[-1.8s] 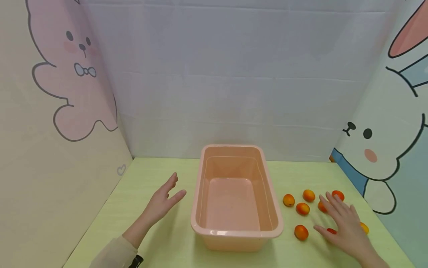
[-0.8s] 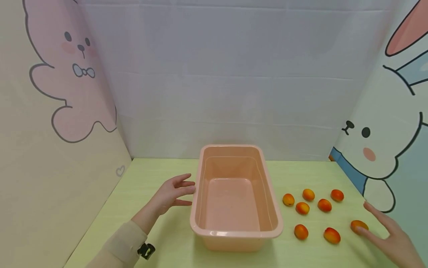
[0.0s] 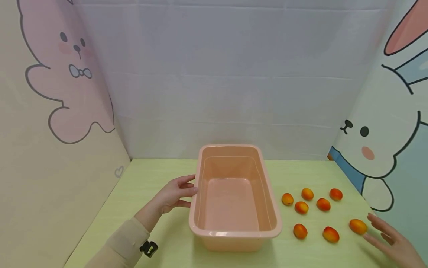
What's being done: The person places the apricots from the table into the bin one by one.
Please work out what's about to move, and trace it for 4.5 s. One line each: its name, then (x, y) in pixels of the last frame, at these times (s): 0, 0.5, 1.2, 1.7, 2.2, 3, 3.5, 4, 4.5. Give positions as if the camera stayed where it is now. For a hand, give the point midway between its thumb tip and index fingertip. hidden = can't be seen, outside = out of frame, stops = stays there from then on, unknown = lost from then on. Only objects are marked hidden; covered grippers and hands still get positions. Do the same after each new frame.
yellow-orange apricot: (358, 226) (358, 226) (358, 228) (353, 220) (330, 199) (288, 166) (262, 143) (231, 138) (211, 148)
right hand: (364, 221) (358, 222) (354, 225) (349, 217) (327, 198) (287, 166) (261, 143) (230, 138) (210, 148)

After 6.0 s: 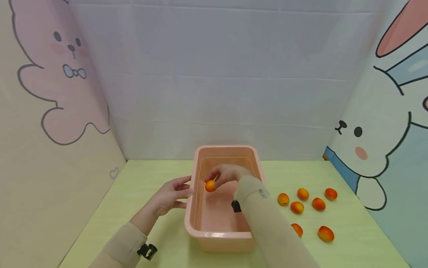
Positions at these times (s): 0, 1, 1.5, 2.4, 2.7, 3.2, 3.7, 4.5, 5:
yellow-orange apricot: (211, 185) (207, 201) stops
right hand: (207, 186) (211, 164) (229, 157) (274, 182) (289, 193) (316, 205) (319, 216) (322, 229) (321, 231)

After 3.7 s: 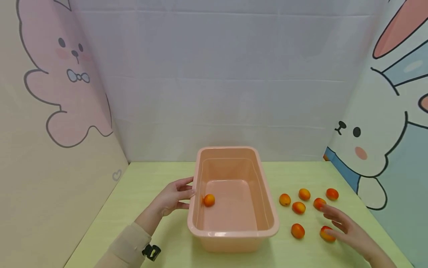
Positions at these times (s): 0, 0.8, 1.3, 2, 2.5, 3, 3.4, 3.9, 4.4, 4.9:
red and yellow apricot: (328, 234) (328, 234) (328, 233) (330, 228) (326, 212) (316, 196) (300, 178) (282, 152) (257, 133) (226, 131)
right hand: (321, 215) (324, 229) (323, 231) (326, 227) (322, 211) (311, 194) (297, 176) (279, 151) (254, 133) (224, 131)

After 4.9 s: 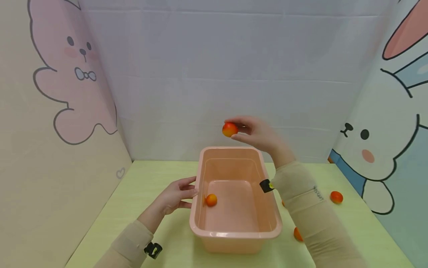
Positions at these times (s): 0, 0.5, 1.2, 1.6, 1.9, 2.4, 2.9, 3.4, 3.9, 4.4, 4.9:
red and yellow apricot: (230, 130) (217, 136) (217, 153) (217, 164) (217, 169) (219, 175) (221, 189) stops
right hand: (228, 131) (215, 137) (214, 155) (215, 165) (214, 169) (216, 176) (215, 172) (217, 162) (230, 157) (244, 152) (274, 161)

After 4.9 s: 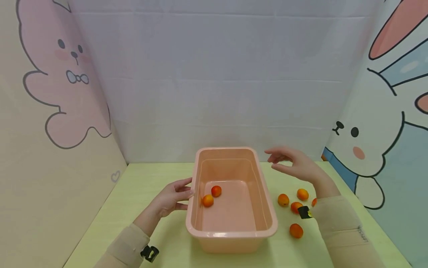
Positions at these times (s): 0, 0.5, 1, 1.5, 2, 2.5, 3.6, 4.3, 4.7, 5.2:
red-orange apricot: (296, 231) (296, 231) (296, 231) (296, 231) (296, 231) (296, 231) (297, 212) (291, 173) (281, 148) (255, 135)
right hand: (267, 160) (285, 177) (299, 195) (300, 212) (294, 224) (292, 227) (295, 211) (289, 172) (280, 149) (254, 135)

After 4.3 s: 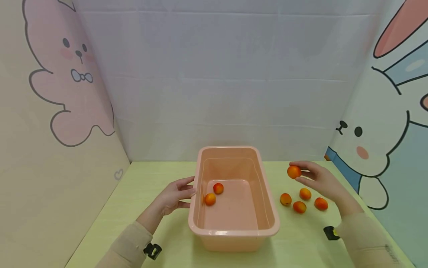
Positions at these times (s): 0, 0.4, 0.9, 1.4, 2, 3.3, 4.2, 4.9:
red-orange apricot: (294, 172) (283, 147) (257, 133) (230, 132) (210, 149) (219, 175) (221, 212) (221, 212)
right hand: (292, 171) (282, 148) (257, 134) (229, 133) (209, 150) (216, 178) (216, 180) (218, 159)

